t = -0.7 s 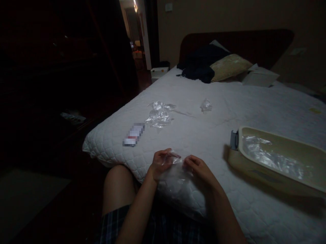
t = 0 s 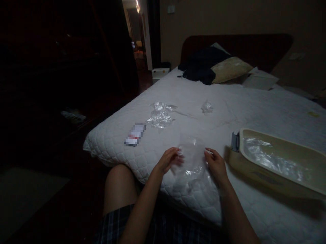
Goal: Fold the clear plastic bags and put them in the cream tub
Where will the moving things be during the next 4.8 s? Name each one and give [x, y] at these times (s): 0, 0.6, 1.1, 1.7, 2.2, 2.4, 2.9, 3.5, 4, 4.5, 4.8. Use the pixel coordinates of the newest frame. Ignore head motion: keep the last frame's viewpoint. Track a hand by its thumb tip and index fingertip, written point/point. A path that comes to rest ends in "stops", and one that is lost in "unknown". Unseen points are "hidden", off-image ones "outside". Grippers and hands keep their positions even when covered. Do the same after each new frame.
clear plastic bag: [193, 168] [187, 167] [186, 160] [186, 160] [184, 161] [184, 161] [187, 159] [186, 159] [186, 158] [187, 156] [187, 154]
left hand: [176, 148]/[180, 151] [178, 145]/[178, 147] [179, 141]/[177, 145] [170, 148]/[168, 151] [165, 162]/[163, 161] [164, 160]/[159, 163] [161, 164]/[160, 164] [161, 161]/[160, 163] [160, 158]/[158, 163] [161, 160]/[163, 155] [166, 159]/[168, 157]
right hand: [206, 151]/[206, 148] [201, 148]/[200, 150] [200, 146]/[201, 148] [200, 148]/[201, 149] [200, 149]/[201, 149] [199, 147]/[200, 149] [170, 166]/[171, 166] [158, 178]/[162, 173] [159, 169]/[158, 169] [173, 162]/[173, 159] [176, 161]/[177, 157]

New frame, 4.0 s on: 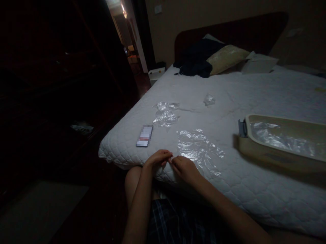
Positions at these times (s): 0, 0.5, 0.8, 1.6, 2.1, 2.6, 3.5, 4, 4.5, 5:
left hand: [173, 154]/[171, 159] [174, 156]/[174, 151] [178, 154]/[179, 153] [179, 151]/[178, 151] [179, 149]/[177, 153] [218, 160]/[215, 158] [208, 144]/[208, 146] [195, 144]/[194, 146] [193, 144]/[193, 143] [179, 134]/[178, 135]
right hand: [174, 163]/[172, 164] [185, 156]/[185, 153] [188, 154]/[188, 150] [191, 153]/[191, 151] [197, 148]/[196, 148] [228, 143]/[227, 143] [227, 144]/[227, 144] [215, 144]/[213, 144] [208, 145]/[207, 147] [209, 134]/[208, 135]

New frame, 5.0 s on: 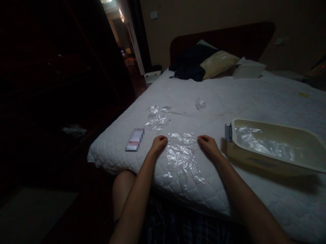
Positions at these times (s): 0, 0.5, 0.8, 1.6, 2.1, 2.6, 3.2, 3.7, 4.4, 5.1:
left hand: [168, 138]/[168, 139] [169, 142]/[169, 142] [169, 145]/[169, 142] [169, 146]/[169, 145] [168, 146]/[168, 146] [166, 145]/[168, 144] [162, 151]/[161, 157] [170, 152]/[169, 151] [171, 152]/[169, 153] [170, 155]/[169, 153]
right hand: [198, 138]/[197, 139] [196, 143]/[196, 145] [196, 146]/[196, 145] [196, 147]/[196, 146] [197, 148]/[196, 147] [199, 145]/[197, 141] [198, 150]/[199, 153] [193, 151]/[195, 152] [196, 153]/[197, 156] [195, 154]/[195, 154]

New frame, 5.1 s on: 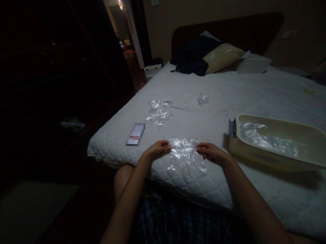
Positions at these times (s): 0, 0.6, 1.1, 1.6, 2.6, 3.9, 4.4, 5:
clear plastic bag: [185, 157] [186, 160] [187, 161] [188, 161] [192, 162] [190, 161] [189, 156] [191, 156]
left hand: [172, 150]/[171, 148] [172, 153]/[171, 149] [170, 154]/[170, 152] [169, 155]/[175, 155] [175, 156]/[176, 153] [175, 153]/[177, 150] [178, 159]/[180, 159] [181, 158]/[186, 156]
right hand: [197, 149]/[197, 149] [197, 151]/[197, 149] [198, 152]/[198, 150] [201, 152]/[199, 152] [210, 153]/[205, 149] [202, 161]/[202, 164] [197, 153]/[195, 154] [203, 158]/[196, 154]

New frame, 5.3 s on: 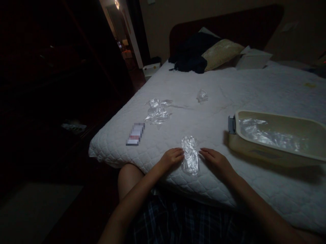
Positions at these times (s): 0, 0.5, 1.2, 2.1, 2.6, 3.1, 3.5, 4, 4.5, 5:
clear plastic bag: [190, 155] [189, 155] [189, 153] [189, 143] [187, 142] [187, 142] [188, 144] [188, 146] [189, 143] [189, 143]
left hand: [182, 159]/[184, 158] [182, 156]/[184, 155] [182, 157]/[185, 154] [183, 148]/[182, 148] [182, 150]/[182, 149] [183, 149]/[183, 148] [183, 149]/[183, 148] [183, 148]/[183, 149] [182, 152]/[188, 147] [182, 148]/[185, 144]
right hand: [204, 158]/[198, 152] [200, 158]/[193, 152] [198, 158]/[192, 153] [193, 150]/[199, 145] [187, 151]/[185, 150] [191, 147]/[190, 145] [194, 144]/[196, 141] [192, 148]/[188, 146] [192, 148]/[188, 146] [191, 149]/[192, 140]

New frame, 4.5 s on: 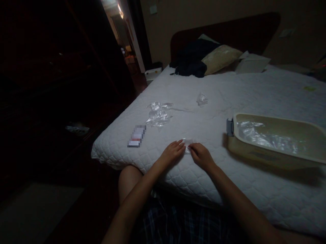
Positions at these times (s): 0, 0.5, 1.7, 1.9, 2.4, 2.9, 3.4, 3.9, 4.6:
clear plastic bag: [188, 145] [188, 145] [227, 130] [260, 128] [254, 126] [249, 130] [248, 133] [242, 134] [247, 132]
left hand: [181, 153]/[187, 149] [182, 150]/[185, 146] [169, 140]/[171, 140] stops
right hand: [191, 150]/[188, 148] [190, 151]/[192, 142] [234, 130]/[231, 132] [269, 126]/[264, 127] [259, 125]/[255, 125] [249, 128]/[257, 119] [244, 127]/[242, 124] [236, 138]/[232, 131] [245, 124]/[241, 120]

